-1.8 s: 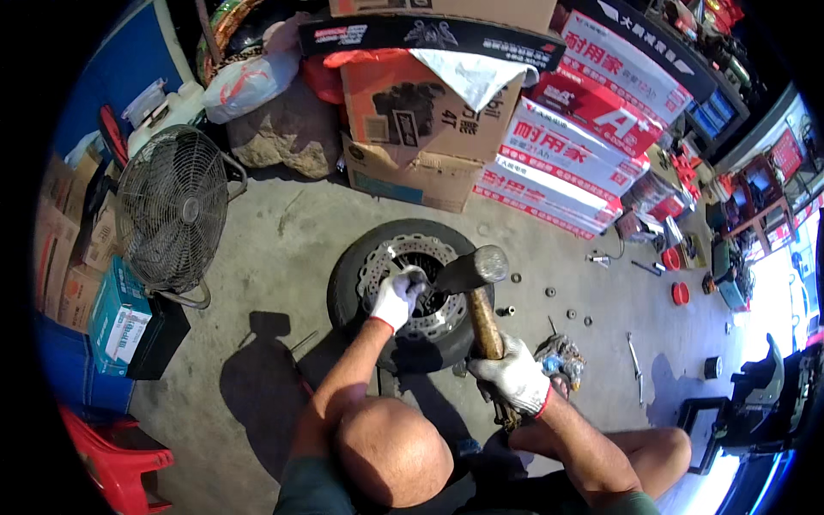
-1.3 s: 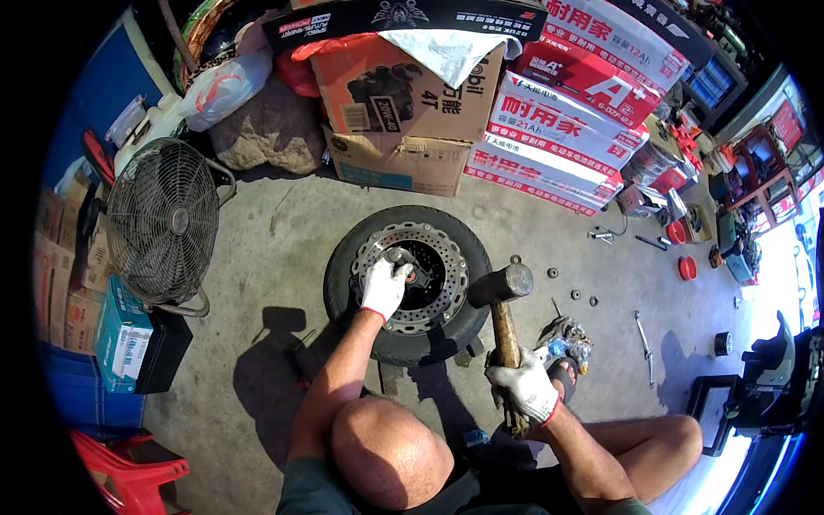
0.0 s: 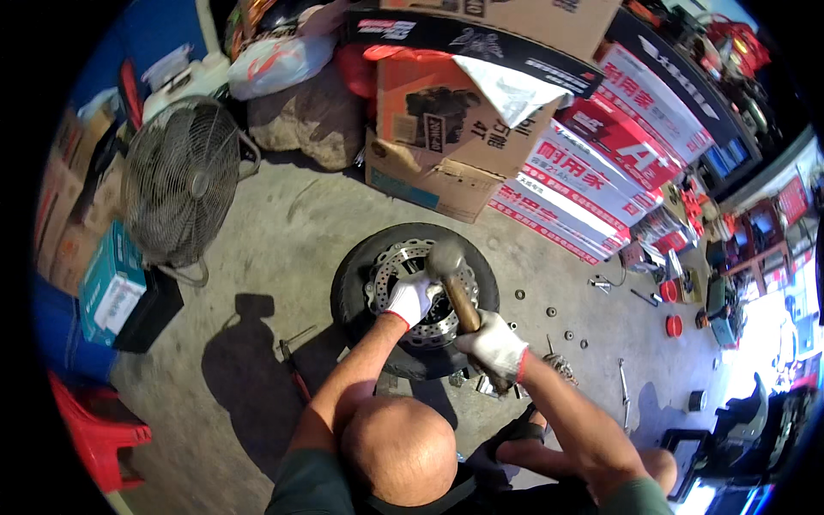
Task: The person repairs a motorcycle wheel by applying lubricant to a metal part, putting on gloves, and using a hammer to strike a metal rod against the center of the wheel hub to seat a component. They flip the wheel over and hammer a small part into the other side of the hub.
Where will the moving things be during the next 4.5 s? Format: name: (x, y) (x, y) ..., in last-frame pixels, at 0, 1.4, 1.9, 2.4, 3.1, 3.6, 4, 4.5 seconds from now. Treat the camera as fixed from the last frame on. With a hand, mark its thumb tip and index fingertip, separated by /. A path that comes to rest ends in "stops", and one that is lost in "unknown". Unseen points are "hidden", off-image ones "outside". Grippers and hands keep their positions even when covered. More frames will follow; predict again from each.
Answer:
wooden-handled sledge hammer: (460, 296) (501, 323) (459, 291) (506, 334) (546, 212) (495, 292) (502, 322) (506, 230)
short steel driver rod: (431, 281) (410, 274) (423, 276) (410, 270) (417, 271) (418, 274) (418, 270) (428, 270)
left hand: (434, 283)/(432, 272) (411, 284)/(412, 274) (418, 282)/(416, 268) (415, 279)/(414, 274) (422, 280)/(419, 271) (425, 283)/(416, 281) (419, 280)/(415, 276) (429, 281)/(424, 271)
right hand: (461, 330)/(467, 310) (483, 375)/(493, 365) (450, 338)/(456, 326) (486, 382)/(492, 375) (513, 296)/(520, 277) (479, 342)/(482, 334) (484, 371)/(492, 363) (478, 296)/(489, 273)

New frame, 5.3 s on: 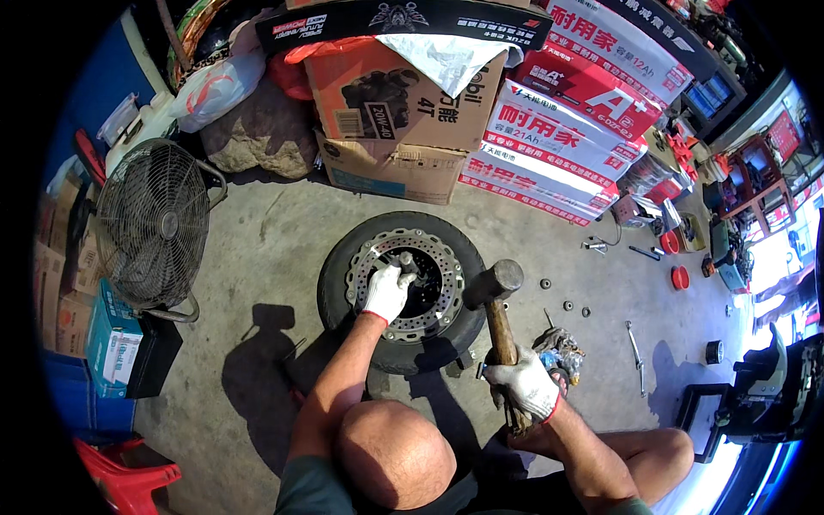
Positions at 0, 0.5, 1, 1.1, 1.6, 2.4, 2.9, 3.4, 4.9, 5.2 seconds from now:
wooden-handled sledge hammer: (500, 319) (464, 203) (492, 304) (492, 312) (482, 234) (499, 316) (480, 216) (512, 280) hidden hidden
left hand: (411, 274)/(403, 271) (412, 276)/(408, 263) (405, 280)/(400, 277) (405, 282)/(401, 277) (407, 280)/(401, 275) (409, 271)/(396, 279) (406, 273)/(394, 278) (408, 273)/(403, 270) (318, 301)/(316, 305) (320, 299)/(327, 304)
right hand: (486, 371)/(490, 366) (447, 296)/(456, 272) (480, 363)/(484, 351) (480, 368)/(485, 360) (470, 321)/(478, 297) (483, 369)/(488, 361) (465, 297)/(472, 273) (502, 332)/(506, 321) (481, 257)/(487, 259) (487, 248)/(479, 264)

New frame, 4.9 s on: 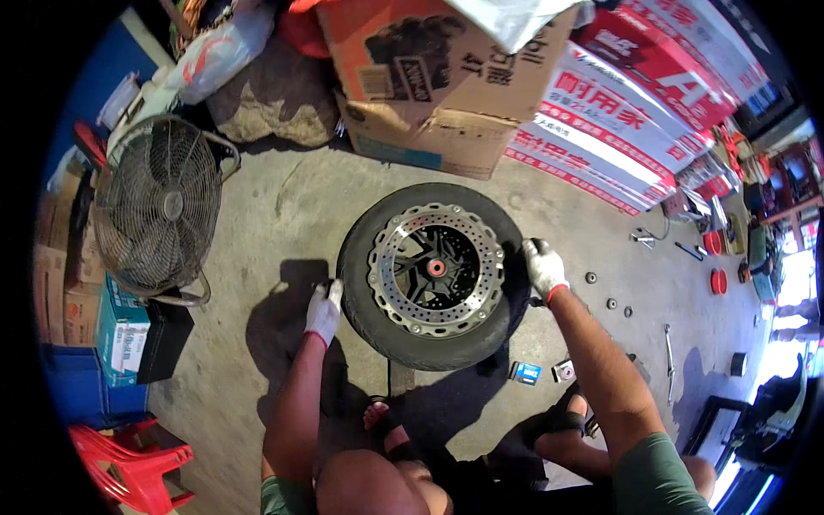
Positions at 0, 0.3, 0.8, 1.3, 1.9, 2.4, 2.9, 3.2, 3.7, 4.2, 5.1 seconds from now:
motorcycle wheel with brake disc: (434, 274) (437, 276) (396, 238) (437, 294) (431, 297) (442, 297) stops
metal spacer sleeve: (536, 303) (536, 303) (536, 303) (536, 303) (536, 303) (536, 303) (548, 302) (490, 343) (477, 336) (507, 377) (515, 417)
dirty grey rag: (598, 342) (598, 342) (598, 342) (598, 342) (598, 342) (598, 342) (598, 342) (598, 342) (585, 335) (626, 332) (607, 439)
left hand: (337, 283)/(336, 286) (340, 282)/(348, 285) (269, 277)/(296, 254) (333, 303)/(340, 285) (337, 306)/(331, 287) (329, 304)/(326, 295) (335, 305)/(319, 285) (493, 357)/(493, 328) (486, 376)/(477, 376) (527, 420)/(524, 412) (549, 452)/(541, 412)
right hand: (526, 241)/(531, 243) (531, 230)/(521, 247) (611, 147)/(575, 133) (544, 242)/(524, 244) (546, 264)/(548, 253) (568, 312)/(573, 301) (557, 304)/(555, 297) (517, 345)/(509, 327) (605, 339)/(610, 331) (628, 323)/(626, 315) (571, 438)/(573, 409)

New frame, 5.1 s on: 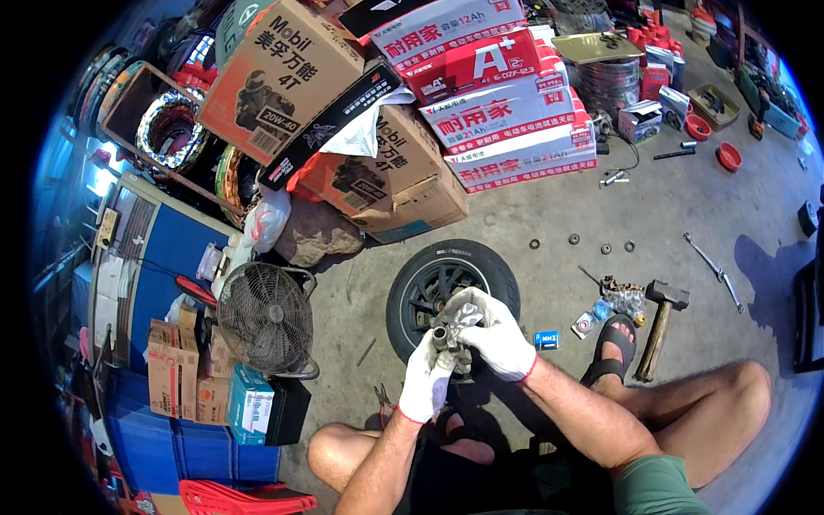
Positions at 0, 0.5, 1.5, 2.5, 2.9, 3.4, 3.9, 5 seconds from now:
metal spacer sleeve: (440, 336) (450, 333) (466, 328) (446, 315) (454, 324) (464, 335) (456, 339) (460, 326)
dirty grey rag: (463, 318) (457, 322) (486, 307) (465, 311) (457, 332) (461, 315) (460, 329) (482, 328)
left hand: (456, 349)/(457, 329) (467, 353)/(469, 336) (464, 345)/(459, 335) (442, 329)/(446, 319) (466, 342)/(456, 327) (466, 340)/(455, 327) (452, 339)/(450, 332) (447, 339)/(440, 328)
right hand: (456, 330)/(448, 310) (458, 332)/(446, 324) (486, 300)/(475, 295) (471, 315)/(467, 304) (462, 327)/(469, 315) (476, 316)/(469, 316) (485, 332)/(478, 323) (478, 306)/(472, 306)

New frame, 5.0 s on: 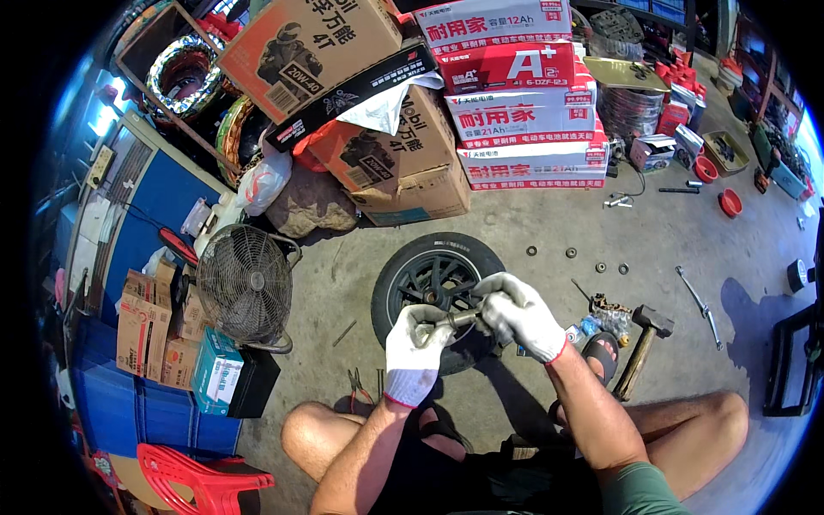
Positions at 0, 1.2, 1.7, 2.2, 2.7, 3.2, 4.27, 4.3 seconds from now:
dirty grey rag: (496, 322) hidden hidden hidden hidden hidden (494, 300) (499, 306)
right hand: (487, 300)/(478, 300) (464, 338)/(461, 311) (469, 335)/(466, 310) (472, 337)/(468, 314) (470, 335)/(471, 308) (478, 320)/(475, 298) (495, 300)/(487, 282) (500, 295)/(491, 278)

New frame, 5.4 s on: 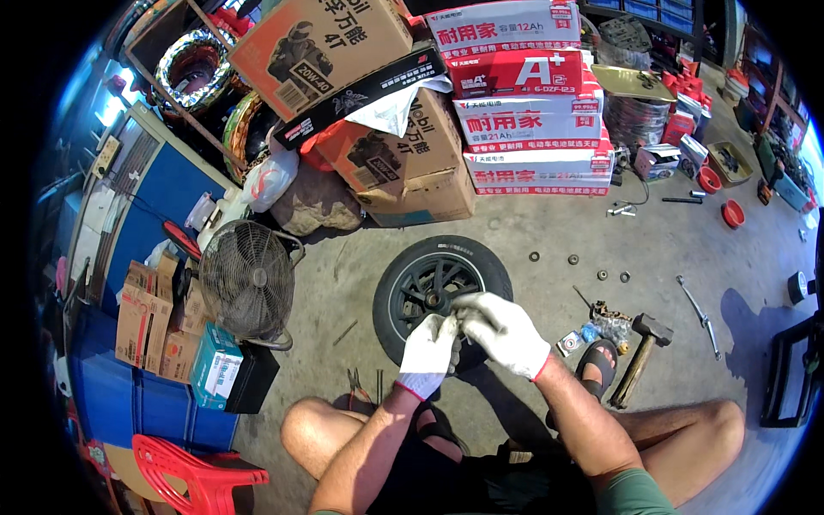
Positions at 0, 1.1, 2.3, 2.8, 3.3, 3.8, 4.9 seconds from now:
metal spacer sleeve: (460, 318) (466, 293) hidden (437, 300) stops
dirty grey rag: hidden (488, 287) hidden hidden hidden hidden (569, 304)
left hand: (454, 324)/(458, 332) (368, 289)/(364, 282) (399, 333)/(394, 319) stops
right hand: (470, 319)/(461, 304) (478, 293)/(481, 285) (445, 302)/(440, 295) (458, 300)/(447, 292) (451, 316)/(445, 303) (447, 316)/(442, 301) (584, 305)/(589, 294)

